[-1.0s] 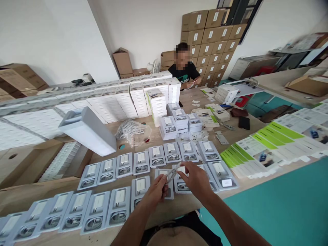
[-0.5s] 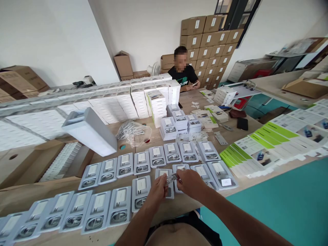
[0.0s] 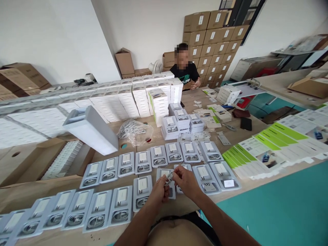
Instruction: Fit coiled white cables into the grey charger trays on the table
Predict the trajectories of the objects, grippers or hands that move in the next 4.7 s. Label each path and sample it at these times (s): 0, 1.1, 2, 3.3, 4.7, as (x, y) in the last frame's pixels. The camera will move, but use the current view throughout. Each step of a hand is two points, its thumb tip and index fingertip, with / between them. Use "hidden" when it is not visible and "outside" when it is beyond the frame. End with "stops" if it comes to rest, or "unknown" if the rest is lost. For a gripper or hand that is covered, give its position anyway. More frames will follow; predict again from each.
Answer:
coiled white cable: (170, 177) (168, 175) (167, 177) (178, 189) (165, 191)
left hand: (166, 173)/(168, 181) (167, 176)/(167, 171) (167, 177)/(169, 175) (163, 191)/(166, 193) (158, 205)/(164, 198)
right hand: (174, 173)/(175, 176) (176, 177)/(173, 174) (172, 171)/(172, 174) (184, 186)/(184, 186) (170, 187)/(169, 189)

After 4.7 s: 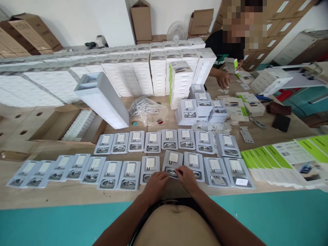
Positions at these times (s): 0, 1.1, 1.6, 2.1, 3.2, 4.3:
coiled white cable: hidden hidden hidden (158, 117) (185, 162) (184, 164)
left hand: (165, 184)/(171, 179) (166, 171)/(169, 167) unknown

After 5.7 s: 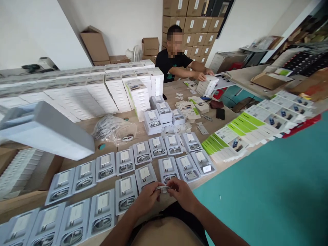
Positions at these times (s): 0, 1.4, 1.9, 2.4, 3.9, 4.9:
coiled white cable: (163, 188) (183, 181) stops
coiled white cable: (127, 138) (127, 138) (123, 138) (119, 137) (146, 164) (141, 166)
left hand: (161, 190)/(167, 186) (144, 159)/(147, 154) (130, 140)/(131, 138) (123, 136)/(121, 138) (143, 162)/(145, 168) (140, 168)/(142, 162)

